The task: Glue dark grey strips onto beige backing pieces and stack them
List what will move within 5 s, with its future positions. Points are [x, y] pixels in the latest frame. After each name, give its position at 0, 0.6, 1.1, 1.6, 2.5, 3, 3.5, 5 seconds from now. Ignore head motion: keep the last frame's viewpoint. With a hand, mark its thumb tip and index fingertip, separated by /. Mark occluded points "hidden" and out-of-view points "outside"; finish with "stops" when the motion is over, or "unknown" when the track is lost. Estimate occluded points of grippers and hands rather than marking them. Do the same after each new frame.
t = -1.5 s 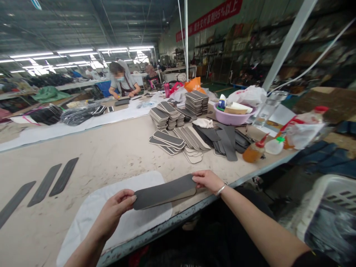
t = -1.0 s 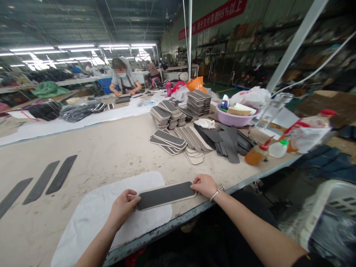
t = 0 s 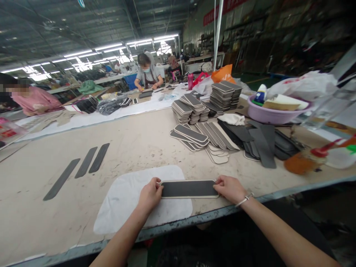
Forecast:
left hand: [160, 186]/[161, 183] [161, 185]/[161, 182] [162, 185]/[160, 184] [160, 188]/[158, 186] [160, 189]/[159, 189] [160, 190]/[159, 189] [159, 190]/[159, 188] [168, 202]/[170, 184]
right hand: [216, 186]/[216, 186] [216, 186]/[216, 186] [216, 186]/[216, 186] [216, 186]/[216, 186] [216, 186]/[217, 185] [218, 183]/[218, 183] [164, 213]/[168, 188] [211, 187]/[213, 172]

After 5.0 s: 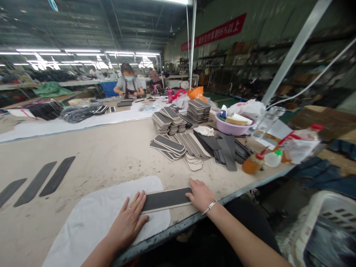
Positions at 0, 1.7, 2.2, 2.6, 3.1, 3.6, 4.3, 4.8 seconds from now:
dark grey strip: [166, 199] [176, 144] stops
beige backing piece: [166, 200] [176, 145] stops
dark grey strip: [58, 175] [58, 175] [58, 175] [58, 176] [50, 178] [82, 191] [151, 220] [160, 205]
beige backing piece: hidden [176, 166] [171, 180] [167, 190] [162, 207] [160, 206] [164, 202] [164, 202]
left hand: [146, 217]/[148, 197] [134, 212]/[132, 196] [46, 203]/[46, 203] [52, 196]/[47, 197] [53, 191]/[52, 194] unknown
right hand: [188, 194]/[189, 180] [194, 189]/[188, 183] unknown

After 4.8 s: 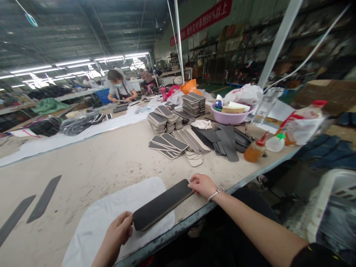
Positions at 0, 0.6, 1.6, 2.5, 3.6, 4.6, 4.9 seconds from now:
left hand: [135, 215]/[133, 223] [139, 212]/[138, 219] [141, 211]/[139, 217] [141, 212]/[139, 210] [140, 229]/[146, 220] [140, 230]/[146, 221] [141, 226]/[144, 213]
right hand: [190, 187]/[189, 184] [190, 186]/[190, 186] [190, 186]/[191, 186] [190, 186]/[190, 186] [190, 186]/[191, 187] [171, 210]/[171, 188] [180, 201]/[181, 182]

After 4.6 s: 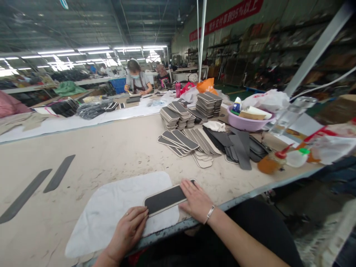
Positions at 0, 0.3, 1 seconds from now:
left hand: [145, 219]/[152, 212] [147, 216]/[151, 204] [148, 225]/[150, 202]
right hand: [177, 206]/[179, 185] [186, 199]/[188, 180] [187, 196]/[189, 180]

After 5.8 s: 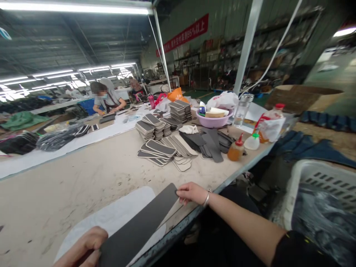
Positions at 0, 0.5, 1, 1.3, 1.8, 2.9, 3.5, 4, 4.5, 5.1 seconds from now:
dark grey strip: [139, 228] [156, 217] [159, 217] stops
right hand: [175, 194]/[174, 198] [179, 191]/[179, 187] [179, 192]/[181, 190] [178, 192]/[182, 191] [179, 192]/[182, 191] [180, 193]/[181, 191] [179, 191]/[181, 192] [137, 259]/[135, 225] [173, 216]/[171, 194] [174, 216]/[172, 195]

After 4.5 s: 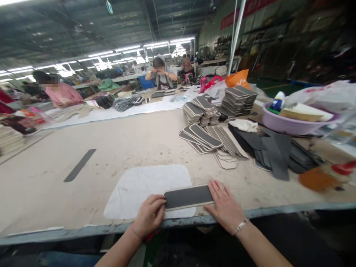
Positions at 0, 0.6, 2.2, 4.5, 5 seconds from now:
dark grey strip: [189, 197] [191, 197] [203, 134] stops
beige backing piece: hidden hidden [229, 137] hidden [191, 193]
left hand: [163, 206]/[168, 202] [173, 218]/[174, 194] unknown
right hand: [205, 204]/[208, 184] [206, 205]/[208, 185] [237, 156]/[236, 143] unknown

